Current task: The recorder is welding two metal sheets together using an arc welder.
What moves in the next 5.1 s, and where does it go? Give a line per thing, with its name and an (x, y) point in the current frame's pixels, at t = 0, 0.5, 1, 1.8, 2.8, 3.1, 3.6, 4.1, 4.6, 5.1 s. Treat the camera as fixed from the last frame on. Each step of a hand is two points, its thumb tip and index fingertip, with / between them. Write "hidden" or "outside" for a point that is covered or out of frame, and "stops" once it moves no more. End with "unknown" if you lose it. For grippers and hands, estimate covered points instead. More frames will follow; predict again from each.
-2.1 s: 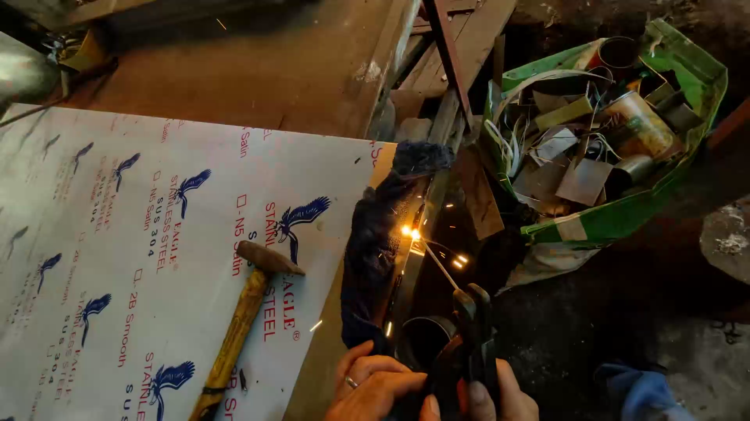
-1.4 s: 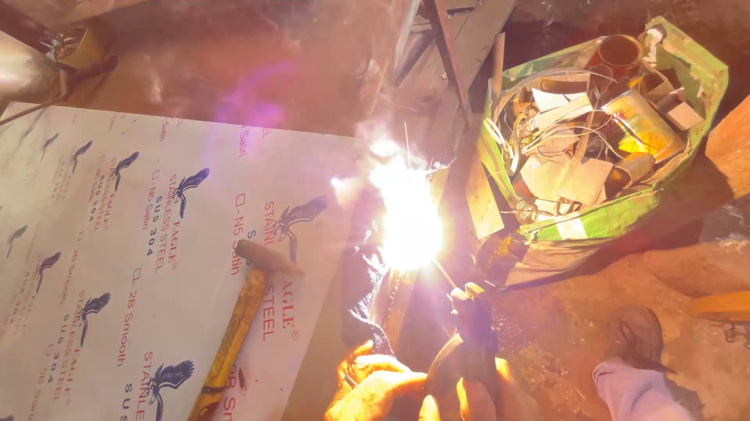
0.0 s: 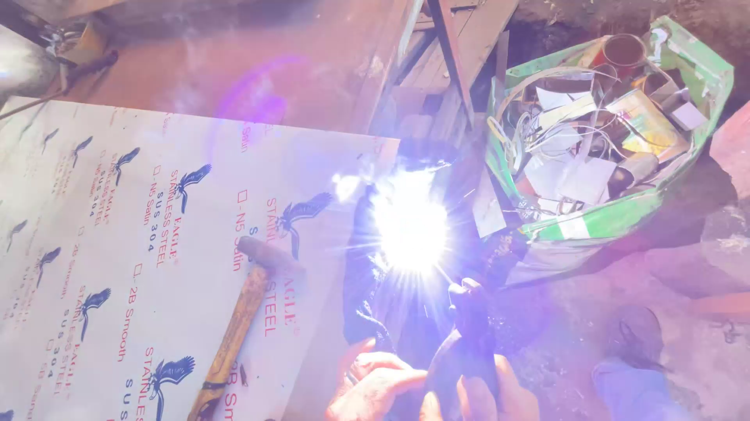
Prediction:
left hand: (411, 391)/(415, 377) (430, 392)/(420, 384) (429, 389)/(420, 380) (422, 394)/(419, 383) (414, 393)/(419, 379) (429, 393)/(419, 388) (424, 393)/(419, 386) (424, 393)/(417, 387) (422, 377)/(413, 375) (417, 400)/(403, 388)
right hand: (462, 371)/(467, 358) (474, 375)/(470, 370) (466, 369)/(469, 354) (469, 379)/(466, 367) (475, 376)/(469, 361) (474, 375)/(470, 371) (474, 375)/(470, 360) (469, 378)/(466, 363) (484, 378)/(475, 375) (469, 375)/(467, 361)

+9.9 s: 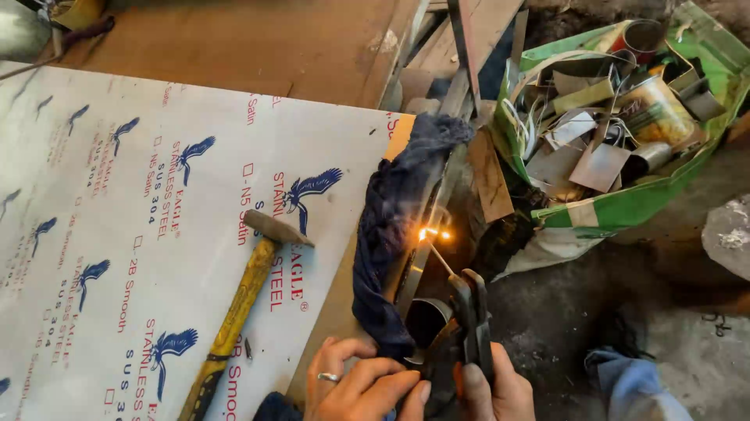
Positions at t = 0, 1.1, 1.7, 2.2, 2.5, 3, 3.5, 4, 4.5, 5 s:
black welding electrode holder with rod: (472, 325) (471, 329) (471, 328) (470, 328) (470, 330) (469, 330) (468, 329) (467, 331) (500, 328) (604, 362)
long navy blue cloth: (387, 214) (387, 214) (387, 214) (387, 214) (387, 214) (387, 214) (387, 214) (387, 214) (387, 214) (410, 287)
left hand: (421, 391)/(410, 376) (419, 389)/(411, 379) (416, 393)/(407, 382) (419, 397)/(408, 384) (417, 396)/(408, 384) (416, 393)/(410, 386) (418, 399)/(407, 389) (419, 403)/(409, 391) (411, 379)/(398, 368) (376, 355)/(369, 324)
right hand: (473, 363)/(469, 352) (470, 366)/(465, 347) (470, 366)/(465, 351) (471, 367)/(466, 355) (469, 369)/(465, 354) (466, 368)/(465, 353) (470, 369)/(466, 360) (470, 370)/(465, 358) (495, 366)/(485, 349) (601, 393)/(572, 387)

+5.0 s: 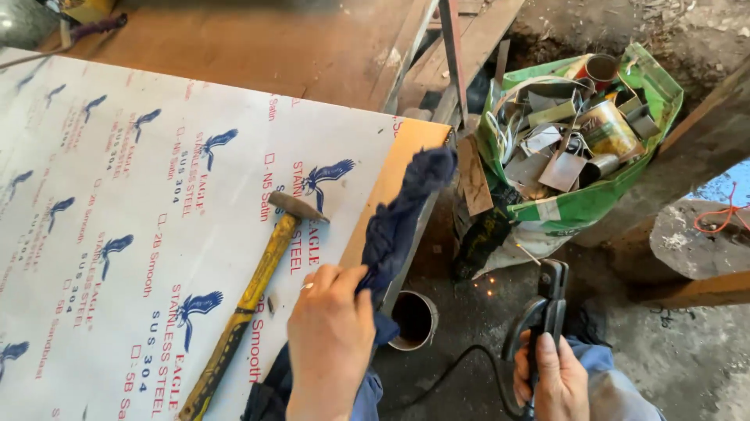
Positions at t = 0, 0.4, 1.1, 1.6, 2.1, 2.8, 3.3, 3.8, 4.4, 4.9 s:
black welding electrode holder with rod: (548, 316) (578, 328) (598, 346) (619, 375) (553, 337) (547, 318) (533, 310) (547, 318) (555, 321) (564, 318)
long navy blue cloth: (395, 228) (319, 277) stops
small dark blue bunched rag: (270, 392) (324, 362) (419, 352) hidden hidden hidden (477, 375) (477, 361) (394, 178) (391, 176)
dirty paint bucket with yellow label: (411, 319) (411, 319) (411, 319) (408, 335) (433, 347) (465, 373) (454, 360) (461, 360) (468, 361) (473, 350)
left hand: (364, 291)/(360, 268) (329, 356)/(302, 324) (432, 345)/(422, 346) (422, 341)/(417, 338) (451, 380)/(451, 378) (484, 374)/(478, 342) (483, 361)/(472, 344) (469, 326)/(464, 334) (423, 211)/(388, 183) (401, 222)/(396, 177)
right hand: (545, 340)/(524, 339) (577, 352)/(554, 354) (599, 363)/(579, 365) (618, 398)/(601, 394) (531, 369)/(557, 346) (516, 376)/(515, 343) (501, 360)/(500, 331) (508, 361)/(509, 334) (513, 365)/(518, 339) (517, 357)/(523, 332)

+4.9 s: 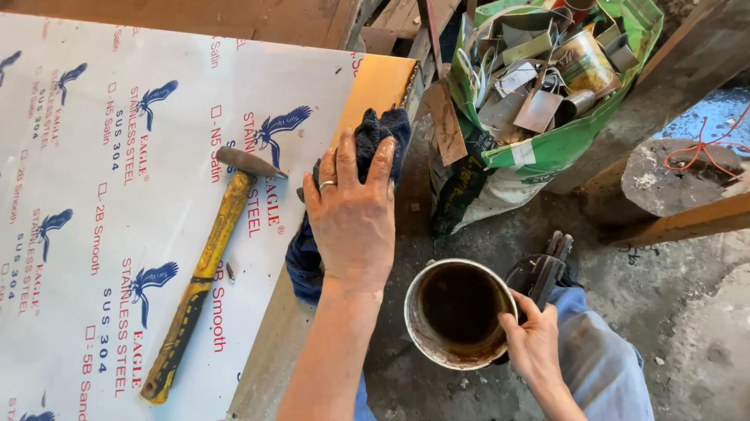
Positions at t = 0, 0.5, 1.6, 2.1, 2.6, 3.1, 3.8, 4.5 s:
black welding electrode holder with rod: (547, 275) (551, 277) (540, 294) (523, 296) (518, 312) (519, 320) (515, 321) (509, 320)
small dark blue bunched rag: (373, 143) (356, 159) (356, 159) (356, 159) (356, 159) (312, 141) (391, 91) (382, 143)
dirty paint bucket with yellow label: (461, 313) (465, 310) (262, 154) (40, 190) (6, 230) stops
left hand: (391, 189)/(384, 140) (432, 226)/(418, 177) (60, 212)/(90, 207) outside (102, 209)/(51, 173) (329, 153)/(296, 117) (393, 125)/(415, 91) (377, 158)/(401, 138)
right hand: (505, 316)/(508, 292) (506, 314)/(510, 293) (519, 315)/(541, 281) (505, 326)/(515, 304) (499, 340)/(510, 318) (500, 347)/(510, 328) (494, 348)/(513, 327) (490, 348)/(508, 327)

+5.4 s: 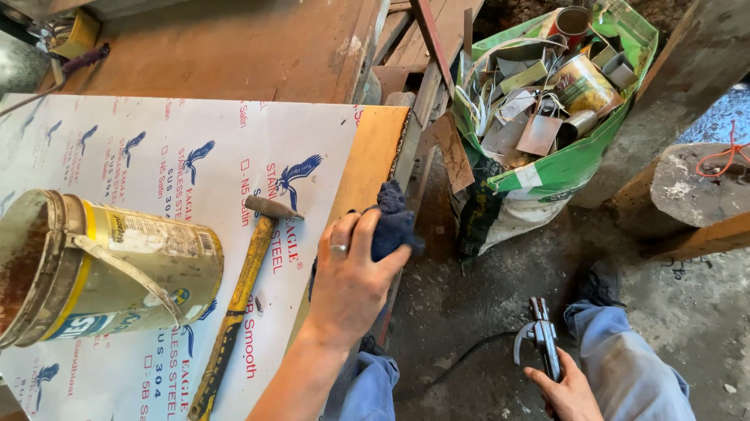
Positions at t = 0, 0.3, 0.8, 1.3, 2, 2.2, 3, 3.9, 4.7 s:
black welding electrode holder with rod: (544, 339) (547, 336) (552, 333) (566, 326) (566, 327) (568, 326) (560, 321) (535, 308) (488, 307)
long navy blue cloth: (315, 275) (378, 271) (310, 306) (349, 228) (372, 268) (371, 240) (336, 236) (340, 220) (365, 268)
small dark blue bunched rag: (391, 228) (410, 139) (377, 263) (417, 164) (380, 151) (373, 141) (357, 174) stops
left hand: (395, 260)/(403, 248) (406, 168)/(424, 148) (385, 295)/(389, 286) (417, 186)/(422, 183) (390, 191)/(396, 169) (390, 167)/(379, 122) (393, 265)/(376, 223) (332, 292)/(338, 253) (441, 365)/(428, 355)
right hand: (526, 368)/(545, 347) (528, 367)/(545, 345) (539, 359)/(544, 346) (565, 349)/(547, 335) (572, 351)/(551, 347) (571, 351)/(552, 347) (560, 342)/(546, 339) (537, 341)/(534, 338) (476, 347)/(480, 341)

